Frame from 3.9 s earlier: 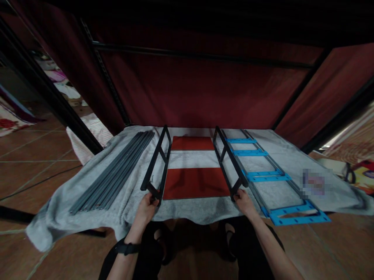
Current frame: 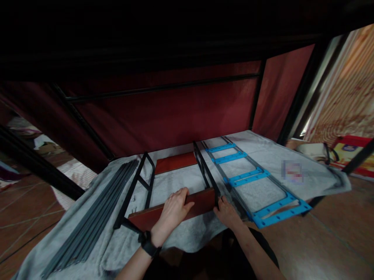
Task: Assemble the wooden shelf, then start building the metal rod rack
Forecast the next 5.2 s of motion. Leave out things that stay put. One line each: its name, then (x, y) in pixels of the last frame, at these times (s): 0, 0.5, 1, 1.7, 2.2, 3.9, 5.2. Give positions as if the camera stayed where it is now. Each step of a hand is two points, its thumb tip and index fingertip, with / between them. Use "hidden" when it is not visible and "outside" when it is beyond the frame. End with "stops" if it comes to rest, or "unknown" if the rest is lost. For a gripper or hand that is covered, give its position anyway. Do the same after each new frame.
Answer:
left hand: (190, 202)/(188, 197) (206, 198)/(217, 183) (203, 193)/(213, 179) (203, 192)/(212, 178) (202, 192)/(212, 178) (204, 194)/(214, 180) (206, 198)/(217, 185)
right hand: (217, 208)/(216, 202) (220, 209)/(215, 203) (220, 202)/(216, 205) (219, 200)/(215, 202) (218, 199)/(215, 202) (217, 200)/(215, 204) (221, 206)/(219, 204)

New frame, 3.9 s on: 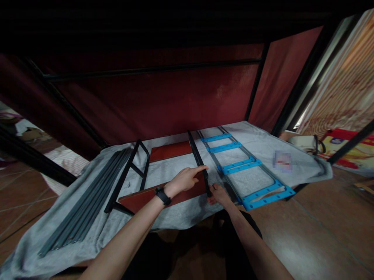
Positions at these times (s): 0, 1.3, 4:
right hand: (209, 186)/(208, 190) (213, 191)/(211, 190) (189, 232)/(185, 234)

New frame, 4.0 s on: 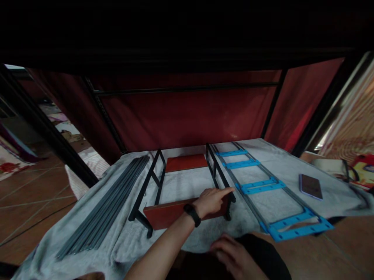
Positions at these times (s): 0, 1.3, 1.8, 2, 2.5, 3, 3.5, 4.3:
black metal side frame: (219, 177) (224, 176) stops
left hand: (221, 201)/(234, 190) (220, 201)/(223, 182) (221, 199)/(226, 192) (222, 199)/(226, 192) (223, 200)/(227, 193) (223, 199)/(226, 193) (224, 199)/(227, 196) (225, 197)/(225, 197)
right hand: (217, 255)/(210, 258) (236, 191)/(231, 188) (238, 189)/(233, 188) (238, 189)/(233, 188) (238, 189)/(233, 187) (236, 188)/(234, 195) (236, 185)/(232, 196) (235, 189)/(234, 196)

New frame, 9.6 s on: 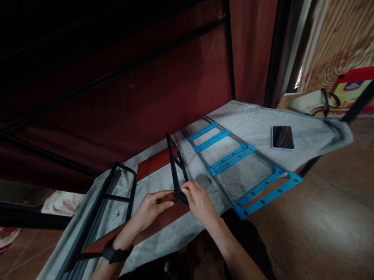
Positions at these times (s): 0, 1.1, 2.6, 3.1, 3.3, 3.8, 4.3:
black metal side frame: (176, 169) (176, 169) (173, 177) (171, 178) stops
left hand: (174, 202)/(177, 193) (175, 203)/(178, 195) (175, 203)/(181, 185) stops

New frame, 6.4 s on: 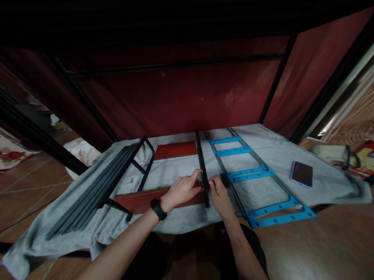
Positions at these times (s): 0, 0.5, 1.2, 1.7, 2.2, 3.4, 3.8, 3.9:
left hand: (201, 188)/(203, 173) (200, 188)/(201, 187) (199, 188)/(199, 188) (200, 189)/(200, 187) (201, 189)/(209, 176) stops
right hand: (211, 182)/(208, 185) (211, 183)/(208, 185) (210, 183)/(208, 186) (210, 183)/(208, 186) (209, 181)/(207, 186) (210, 179)/(206, 186) (216, 186)/(213, 190) (216, 192)/(213, 194)

